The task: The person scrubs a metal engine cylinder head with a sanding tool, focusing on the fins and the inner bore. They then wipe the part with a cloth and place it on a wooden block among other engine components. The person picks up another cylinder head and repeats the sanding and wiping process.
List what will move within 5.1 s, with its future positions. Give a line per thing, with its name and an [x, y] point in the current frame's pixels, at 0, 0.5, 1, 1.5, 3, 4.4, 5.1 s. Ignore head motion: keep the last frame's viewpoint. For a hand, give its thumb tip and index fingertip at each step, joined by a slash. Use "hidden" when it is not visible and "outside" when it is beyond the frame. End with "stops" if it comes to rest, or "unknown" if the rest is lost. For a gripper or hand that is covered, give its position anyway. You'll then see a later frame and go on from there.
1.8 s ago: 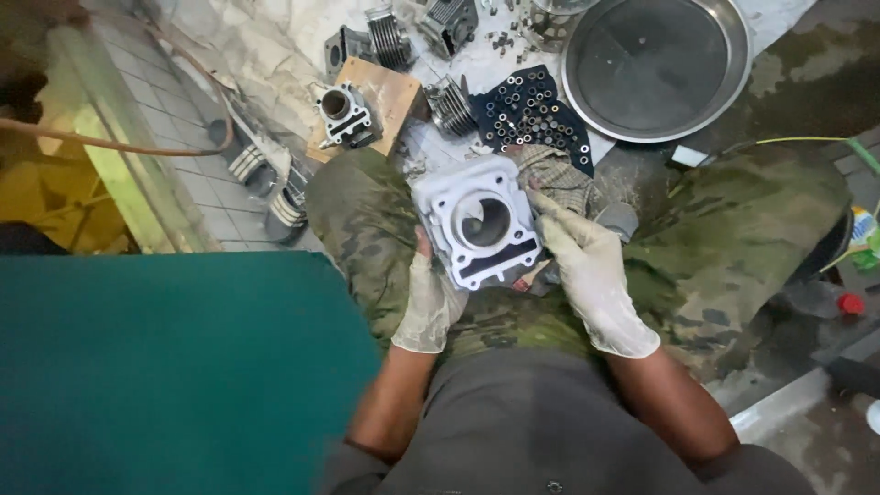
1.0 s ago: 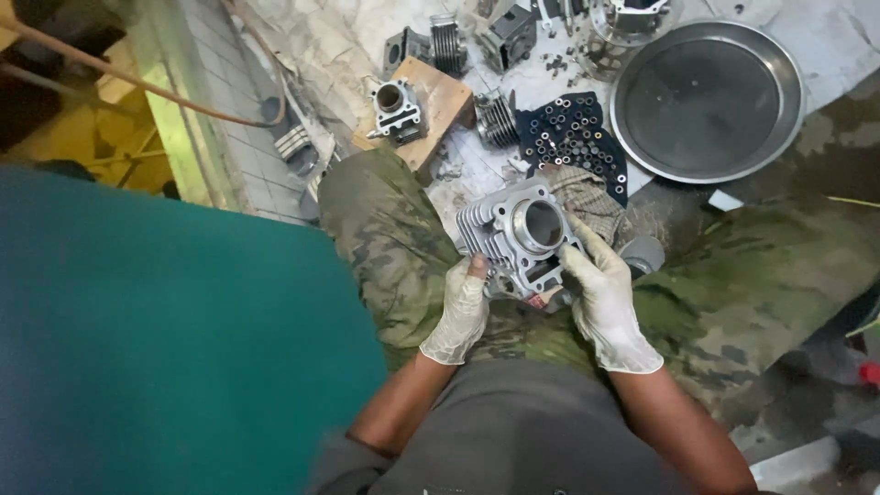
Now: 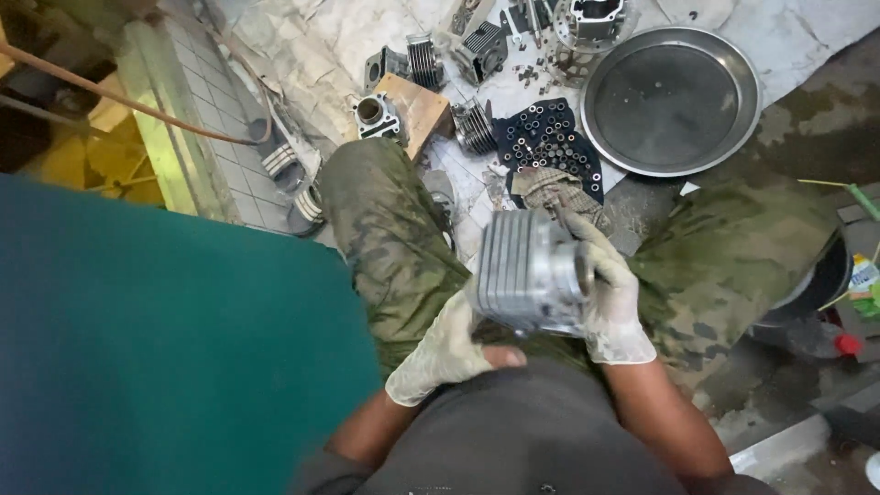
bright silver finned cylinder block: [531, 272] [491, 328] [467, 223] [466, 202] [466, 163] [402, 76] [410, 67]
rolled brown sandpaper: hidden hidden [542, 220] hidden hidden [430, 58] outside
left hand: [527, 363]/[519, 289] [492, 343]/[510, 272] [477, 229]/[452, 208] [452, 192]/[446, 194] [447, 82]/[438, 67] [477, 49]/[473, 27] outside
right hand: [586, 253]/[575, 213] [581, 283]/[507, 278] [534, 250]/[525, 190] [492, 226]/[512, 190] [494, 173]/[498, 135] [428, 77]/[420, 61] outside

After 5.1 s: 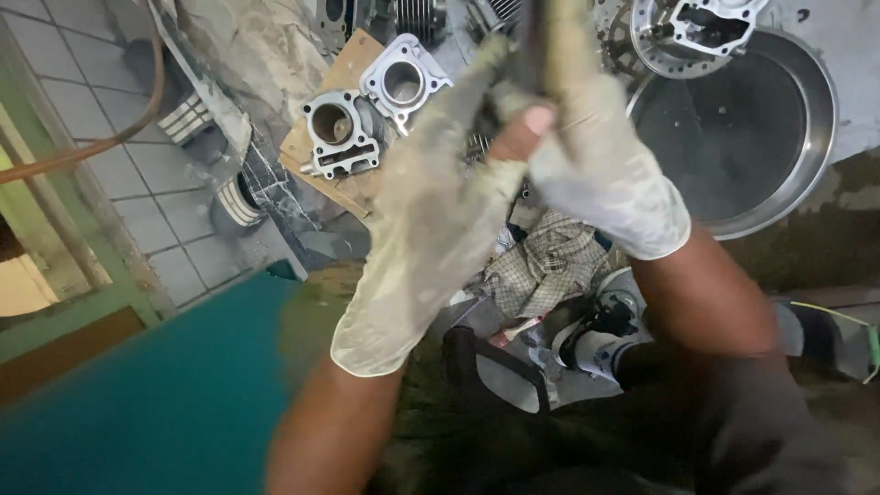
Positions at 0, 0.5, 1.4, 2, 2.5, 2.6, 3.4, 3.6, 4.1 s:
rolled brown sandpaper: [533, 44] [343, 28] [366, 55] [401, 45] [421, 45] [420, 46] [427, 52] [428, 56] [437, 52]
grey finned cylinder block: [498, 11] [498, 11] outside outside [543, 13] [538, 19] [520, 62] [523, 66] [528, 76]
left hand: [547, 113]/[503, 37] [366, 68]/[368, 55] [390, 88]/[360, 71] [426, 83]/[399, 61] [448, 79]/[429, 59] [447, 81]/[436, 69] [458, 89]/[446, 71] [457, 96]/[434, 66] [469, 88]/[454, 66]
right hand: [507, 96]/outside [569, 33]/outside [540, 64]/[531, 7] [548, 134]/[558, 103] [522, 76]/[560, 27] [524, 76]/[559, 26] [508, 76]/[544, 67] [512, 78]/[546, 67] [554, 95]/[570, 77]

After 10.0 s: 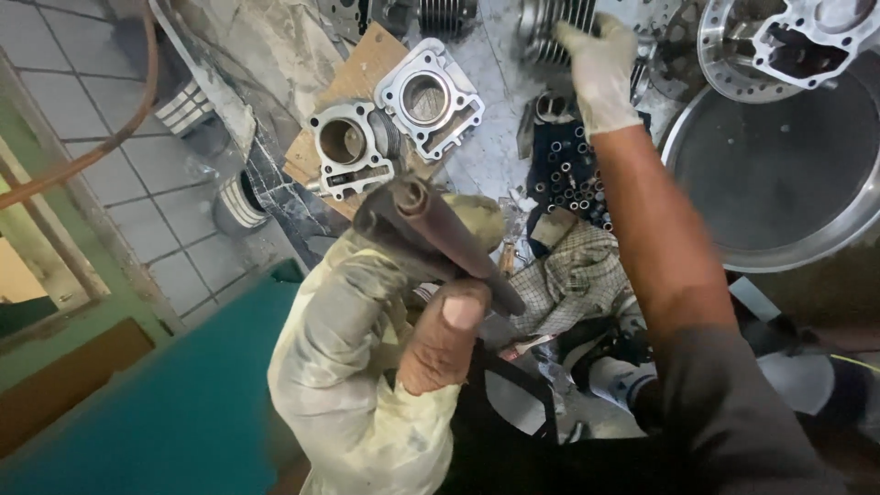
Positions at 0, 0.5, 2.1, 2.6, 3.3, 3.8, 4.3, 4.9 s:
rolled brown sandpaper: hidden [423, 260] hidden hidden [353, 292] [402, 282] [447, 265] [410, 365]
grey finned cylinder block: [638, 66] [638, 66] [638, 66] [638, 66] [638, 66] [620, 77] [624, 103] outside
small finned cylinder with sleeve: [557, 28] [549, 25] outside stops
black finned cylinder block: [447, 14] [447, 14] outside [455, 4] [478, 36] stops
right hand: [556, 26]/[600, 13] [548, 19]/[566, 32] [416, 3]/outside [442, 48]/outside [544, 70]/[566, 11] [580, 95]/[672, 59] [608, 116]/[655, 82] [672, 436]/[687, 332]

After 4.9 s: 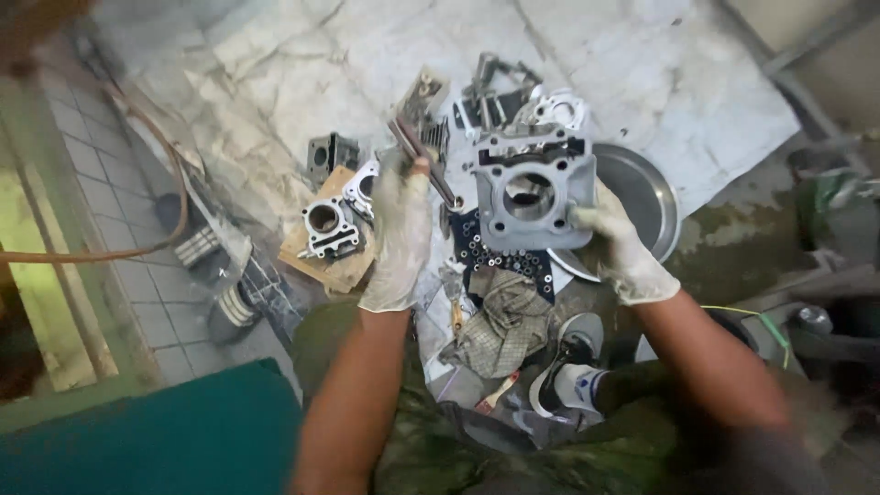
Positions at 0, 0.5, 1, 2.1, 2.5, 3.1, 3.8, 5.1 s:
rolled brown sandpaper: [422, 159] [387, 241] [385, 307] [326, 293] [306, 326] [288, 322] [324, 295] [384, 266]
grey finned cylinder block: [533, 190] [473, 284] [462, 305] [408, 294] [398, 308] [389, 312] [402, 301] [430, 321]
beige checked cloth: [500, 325] [500, 325] [500, 325] [552, 307] [547, 314] [492, 252] [495, 292] [498, 309]
left hand: [424, 157]/[432, 159] [402, 278]/[409, 253] [384, 305]/[392, 279] [334, 327]/[333, 307] [314, 346]/[329, 326] [286, 330]/[308, 311] [324, 314]/[340, 298] [377, 298]/[387, 289]
right hand: [560, 210]/[554, 158] [520, 352]/[533, 227] [489, 348]/[477, 262] [568, 290]/[581, 271] [556, 308]/[560, 290] [498, 260]/[497, 254] [475, 329]/[462, 301] [508, 353]/[485, 350]

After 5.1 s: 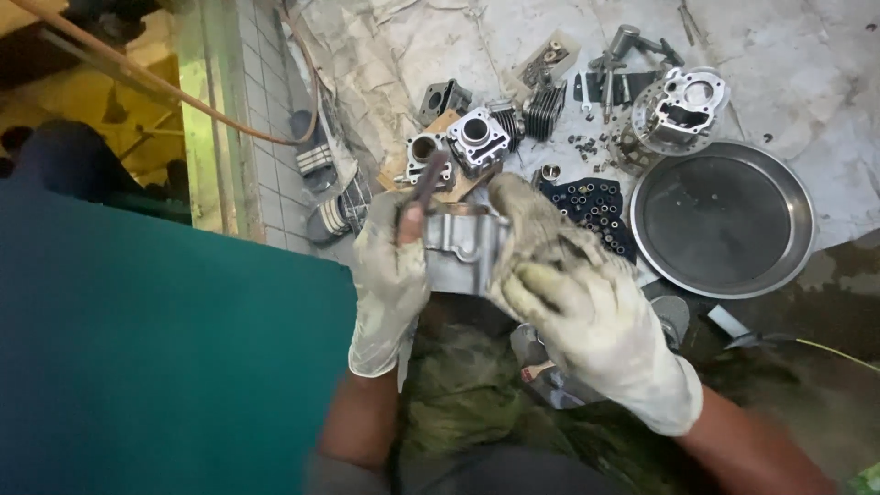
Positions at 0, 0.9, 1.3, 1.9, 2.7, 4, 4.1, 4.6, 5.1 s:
rolled brown sandpaper: [428, 186] [489, 195] [495, 221] [559, 268] [541, 353] [542, 356] [543, 352] hidden hidden
grey finned cylinder block: [465, 247] [498, 264] [502, 270] [495, 269] [498, 274] [508, 284] [506, 280] [503, 287] [506, 289]
beige checked cloth: [536, 241] [550, 331] [560, 282] stops
left hand: [417, 214]/[425, 213] [463, 215]/[467, 201] [486, 226]/[491, 210] [492, 244]/[492, 215] [475, 240]/[493, 222] [498, 247]/[521, 227] [490, 241]/[517, 225] [486, 246]/[511, 232] [499, 253]/[530, 234]
right hand: [538, 291]/[515, 286] [545, 340]/[537, 323] [588, 251]/[592, 222] [579, 288]/[558, 257] [519, 321]/[512, 308] [530, 320]/[525, 295] [525, 306]/[536, 295] [531, 344]/[510, 338] [545, 341]/[522, 326]

